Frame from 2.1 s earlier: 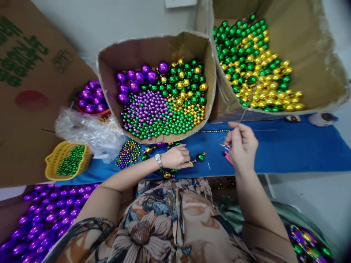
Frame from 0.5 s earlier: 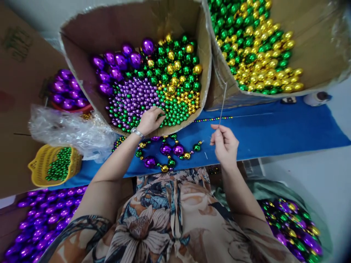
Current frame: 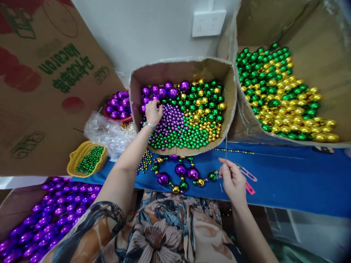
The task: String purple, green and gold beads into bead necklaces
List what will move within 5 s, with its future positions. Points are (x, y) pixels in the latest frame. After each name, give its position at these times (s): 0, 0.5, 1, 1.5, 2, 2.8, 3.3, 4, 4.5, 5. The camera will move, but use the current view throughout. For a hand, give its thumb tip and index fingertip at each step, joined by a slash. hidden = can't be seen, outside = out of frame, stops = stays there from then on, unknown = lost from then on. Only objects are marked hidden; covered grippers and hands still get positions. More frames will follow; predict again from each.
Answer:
long beading needle: (226, 148) (209, 153) (195, 152) (201, 158) (199, 159) (210, 150) (204, 151) (207, 155) (214, 155) (202, 151)
large purple bead: (145, 109) (153, 111) (182, 134) (186, 143) (197, 154) (216, 158) (210, 158) (211, 162) (210, 166) (210, 166)
left hand: (160, 106)/(160, 103) (158, 115)/(157, 107) (177, 129)/(183, 127) (190, 149)/(188, 132) (196, 156)/(196, 141) (201, 137)/(203, 136) (197, 139)/(198, 137) (208, 150)/(208, 150) (202, 121)/(200, 115) (193, 132)/(192, 129)
right hand: (224, 166)/(220, 159) (210, 167)/(206, 161) (206, 169)/(201, 164) (208, 168)/(204, 163) (207, 169)/(201, 165) (220, 170)/(216, 168) (217, 169)/(213, 166) (211, 165)/(207, 157) (217, 165)/(211, 160) (210, 167)/(205, 162)

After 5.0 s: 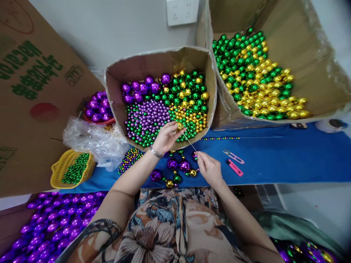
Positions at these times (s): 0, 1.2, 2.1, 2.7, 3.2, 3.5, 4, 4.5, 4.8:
long beading needle: (190, 143) (187, 150) (183, 147) (184, 147) (185, 148) (186, 148) (186, 148) (188, 148) (191, 150)
medium gold bead: (179, 126) (178, 132) (193, 150) (192, 151) (193, 151) (194, 152) (194, 152) (198, 150) (199, 151)
small light purple bead: hidden hidden hidden (176, 133) (176, 135) (176, 135) (175, 134) (185, 140) (191, 146)
left hand: (178, 125)/(177, 123) (176, 127)/(176, 130) (167, 128)/(170, 126) (175, 132)/(178, 129) (175, 134)/(179, 130) (176, 135)/(178, 130) (175, 134)/(177, 130) (184, 140)/(186, 137) (190, 144)/(193, 142)
right hand: (199, 157)/(194, 154) (198, 159)/(194, 156) (198, 157)/(195, 156) (197, 158)/(193, 156) (198, 159)/(195, 156) (199, 159)/(195, 156) (199, 159)/(195, 157) (205, 158)/(202, 155) (204, 157)/(201, 154)

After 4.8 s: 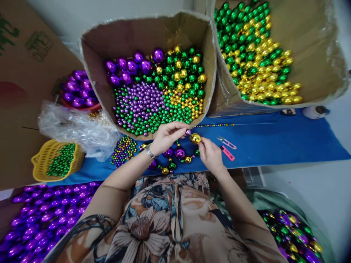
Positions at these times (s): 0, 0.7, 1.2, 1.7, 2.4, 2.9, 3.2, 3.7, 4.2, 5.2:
long beading needle: (191, 135) (193, 143) (195, 138) (220, 125) (257, 126) (254, 132) (224, 143) (222, 153) stops
purple, green and gold bead necklace: (169, 157) (169, 157) (169, 157) (171, 159) (188, 159) (187, 158) (187, 158) (189, 156) (183, 158) (174, 163)
large purple bead: (190, 146) (190, 146) (201, 147) (214, 148) hidden hidden hidden hidden hidden hidden
medium gold bead: (195, 138) (191, 141) (199, 144) (212, 149) hidden hidden hidden hidden hidden hidden
thin strand of tiny beads: (216, 126) (216, 126) (216, 126) (216, 126) (216, 126) (216, 126) (216, 126) (216, 126) (215, 125) (197, 137)
left hand: (186, 131)/(190, 128) (187, 136)/(189, 135) (197, 134)/(195, 135) (195, 116)/(196, 117) (218, 135)/(215, 136) (205, 128)/(201, 130) (205, 128)/(202, 129) (202, 125)/(199, 127) (197, 121)/(193, 123) (204, 128)/(199, 131)
right hand: (200, 144)/(197, 141) (194, 146)/(192, 147) (197, 143)/(192, 138) (219, 135)/(213, 132) (301, 100)/(275, 95) (251, 143)/(248, 142) (225, 152)/(224, 147) (252, 131)/(251, 125) (247, 123)/(246, 122) (208, 124)/(208, 127)

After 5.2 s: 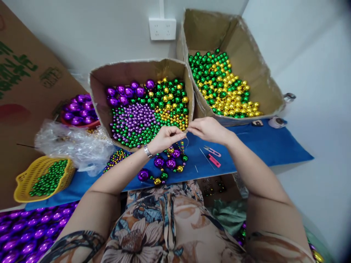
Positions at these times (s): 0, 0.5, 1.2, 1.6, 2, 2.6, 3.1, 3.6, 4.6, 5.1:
purple, green and gold bead necklace: (163, 165) (161, 168) hidden (164, 179) (167, 177) (166, 164) (169, 165) (168, 163) (167, 161) (166, 161)
thin strand of tiny beads: (183, 144) (186, 147) (192, 130) hidden hidden hidden hidden hidden hidden hidden
left hand: (186, 135)/(183, 139) (195, 135)/(191, 139) (231, 89)/(211, 104) (200, 139)/(194, 144) (204, 156)/(195, 161) (188, 138)/(185, 142) (185, 141)/(193, 134) (184, 139)/(188, 131) (168, 140)/(166, 145) (171, 135)/(169, 141)
right hand: (189, 132)/(191, 135) (204, 94)/(191, 101) unknown

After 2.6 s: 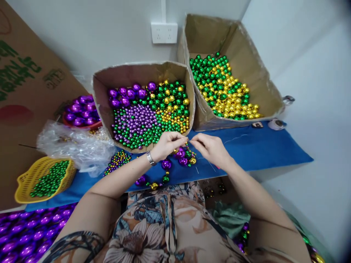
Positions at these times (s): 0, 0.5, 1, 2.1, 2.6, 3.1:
left hand: (190, 139)/(186, 143) (186, 142)/(195, 135) (186, 140)/(190, 133) (169, 141)/(168, 146) (173, 137)/(171, 142) (172, 131)/(172, 136)
right hand: (191, 144)/(190, 144) (188, 142)/(181, 142) (189, 148)/(187, 148) (189, 147)/(188, 151) (203, 130)/(201, 137) (191, 138)/(188, 131)

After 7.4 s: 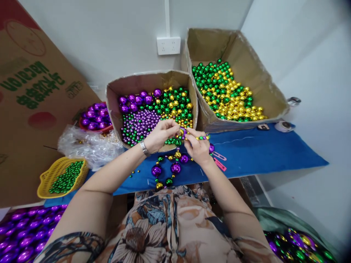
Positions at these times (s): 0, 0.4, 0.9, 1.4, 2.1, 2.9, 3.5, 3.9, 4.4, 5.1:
left hand: (183, 128)/(179, 133) (180, 141)/(178, 144) (182, 151)/(180, 156) (181, 152)/(180, 152) (180, 151)/(172, 130) (179, 150)/(178, 137) (182, 156)/(186, 155) (186, 155)/(186, 154) (175, 143)/(171, 151) (175, 136)/(178, 143)
right hand: (185, 141)/(183, 136) (183, 152)/(179, 148) (189, 148)/(188, 151) (190, 152)/(190, 155) (186, 150)/(186, 152) (186, 146)/(185, 148) (190, 151)/(188, 154) (189, 150)/(188, 153) (211, 141)/(207, 148) (206, 145)/(203, 150)

